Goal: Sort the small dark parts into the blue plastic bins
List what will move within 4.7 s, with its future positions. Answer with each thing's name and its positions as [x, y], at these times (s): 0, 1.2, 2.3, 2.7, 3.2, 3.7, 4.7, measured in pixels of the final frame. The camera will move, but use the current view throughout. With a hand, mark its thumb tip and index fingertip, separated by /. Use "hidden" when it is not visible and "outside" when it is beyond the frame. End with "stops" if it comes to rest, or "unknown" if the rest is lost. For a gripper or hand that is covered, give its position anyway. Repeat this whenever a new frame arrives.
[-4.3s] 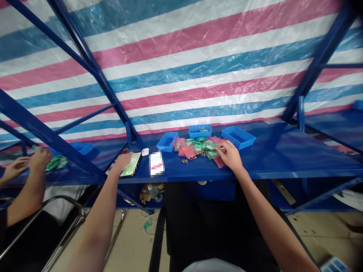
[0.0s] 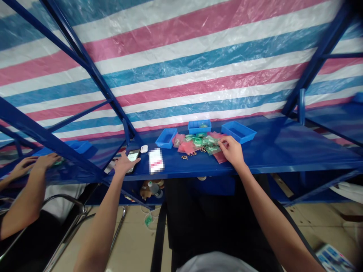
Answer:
small clear packet with green contents: hidden [213, 148] [209, 149] [208, 147] [209, 152] [199, 124] hidden
left hand: [140, 157]/[124, 152] [142, 156]/[128, 148] [207, 152]/[209, 150] [209, 151]/[205, 146] [204, 152]/[208, 149] [198, 148]/[199, 143] [138, 159]/[124, 155]
right hand: [220, 142]/[220, 143] [221, 141]/[222, 142] [216, 148]/[212, 144] [213, 152]/[210, 140] [216, 149]/[210, 151] [202, 127]/[201, 121] [222, 137]/[219, 140]

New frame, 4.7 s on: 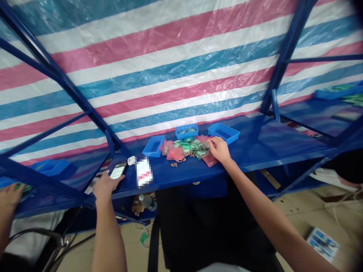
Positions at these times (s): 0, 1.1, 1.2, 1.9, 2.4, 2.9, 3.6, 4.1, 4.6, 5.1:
small clear packet with green contents: hidden [199, 146] [197, 147] [190, 155] [188, 151] [185, 131] hidden hidden hidden hidden
small clear packet with green contents: hidden hidden hidden hidden hidden hidden [192, 145] [187, 159] [193, 159] [191, 133]
left hand: [125, 173]/[109, 170] [172, 159]/[172, 155] [185, 158]/[184, 154] [191, 159]/[187, 151] [182, 155]/[182, 152] [182, 157]/[183, 155] [182, 158]/[186, 158] [182, 155]/[186, 153] [187, 157]/[187, 158] [184, 157]/[186, 160]
right hand: [209, 141]/[207, 144] [203, 145]/[200, 145] [200, 146]/[198, 147] [195, 157]/[192, 149] [193, 150]/[192, 152] [189, 132]/[186, 129] [196, 145]/[193, 144] [194, 158]/[191, 159] [195, 156]/[192, 155] [196, 134]/[194, 131]

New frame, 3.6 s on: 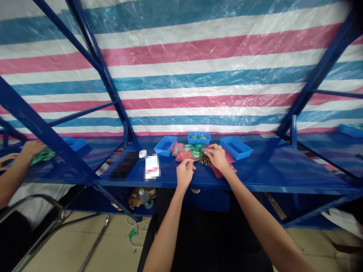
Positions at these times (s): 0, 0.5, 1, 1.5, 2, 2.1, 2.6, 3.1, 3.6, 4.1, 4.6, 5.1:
small clear packet with green contents: [202, 152] [196, 163] [202, 164] [203, 140] hidden hidden hidden hidden hidden hidden hidden hidden
pink translucent parts bag: [217, 171] [217, 171] [217, 171] [217, 171] [217, 171] [217, 171] [213, 163] [213, 160] [213, 161] [214, 160] [219, 155] [218, 157]
left hand: [192, 161]/[194, 162] [193, 158]/[195, 158] [197, 162]/[196, 163] [194, 161]/[195, 164] [194, 161]/[195, 164] [194, 161]/[195, 164] [201, 164]/[200, 163] [208, 209]/[209, 202] [221, 225]/[220, 213] [214, 211]/[217, 212] [203, 179]/[205, 177] [204, 167]/[204, 163]
right hand: [206, 152]/[203, 151] [204, 164]/[200, 165] [205, 162]/[201, 161] [208, 142]/[206, 139] [213, 180]/[219, 163] [212, 187]/[218, 168] [216, 163]/[215, 164] [214, 161]/[215, 164] [214, 162]/[214, 164] [215, 161]/[214, 162] [219, 160]/[219, 158] [217, 161]/[216, 160]

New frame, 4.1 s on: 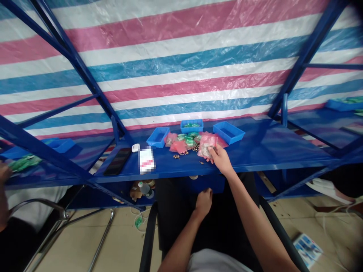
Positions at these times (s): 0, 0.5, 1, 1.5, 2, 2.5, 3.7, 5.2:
pink translucent parts bag: [207, 147] [212, 141] [210, 143] [203, 157] [167, 137] [161, 136] stops
left hand: [210, 193]/[214, 194] [197, 166]/[199, 164] [198, 154]/[198, 151] [191, 147]/[194, 147] [166, 138]/[163, 133] [167, 137]/[162, 142] [184, 135]/[183, 135] [195, 155]/[199, 155]
right hand: [208, 147]/[207, 149] [212, 146]/[212, 144] [210, 148]/[210, 146] [209, 154]/[204, 153] [209, 151]/[206, 144] [208, 151]/[204, 150] [208, 150]/[206, 149] [198, 130]/[196, 130]

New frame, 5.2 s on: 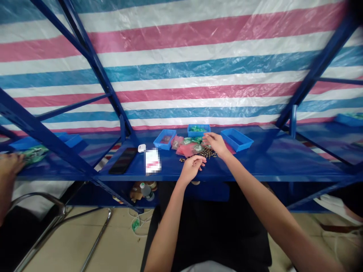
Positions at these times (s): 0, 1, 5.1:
small clear packet with green contents: [204, 141] [205, 158] hidden
left hand: [202, 159]/[206, 159] [196, 153]/[201, 154] [201, 158]/[203, 157]
right hand: [206, 134]/[203, 134] [210, 157]/[207, 159] [220, 149]/[220, 141]

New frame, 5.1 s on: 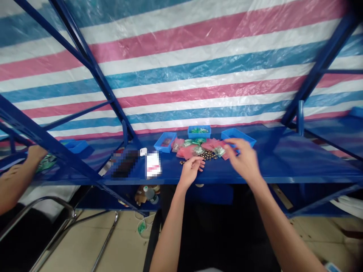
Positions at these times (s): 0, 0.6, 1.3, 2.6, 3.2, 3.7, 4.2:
small clear packet with green contents: [220, 152] [213, 157] [205, 163] hidden hidden hidden hidden
pink translucent parts bag: hidden hidden hidden [197, 150] [194, 147] [199, 154] [205, 162]
left hand: [200, 161]/[203, 160] [200, 160]/[203, 159] [197, 157]/[201, 157] [200, 161]/[203, 161] [187, 156]/[190, 158] [196, 157]/[195, 154] [198, 163]/[199, 157]
right hand: [220, 151]/[220, 143] [219, 155]/[218, 148] [211, 164]/[205, 161] [200, 150]/[198, 149] [192, 144]/[191, 146] unknown

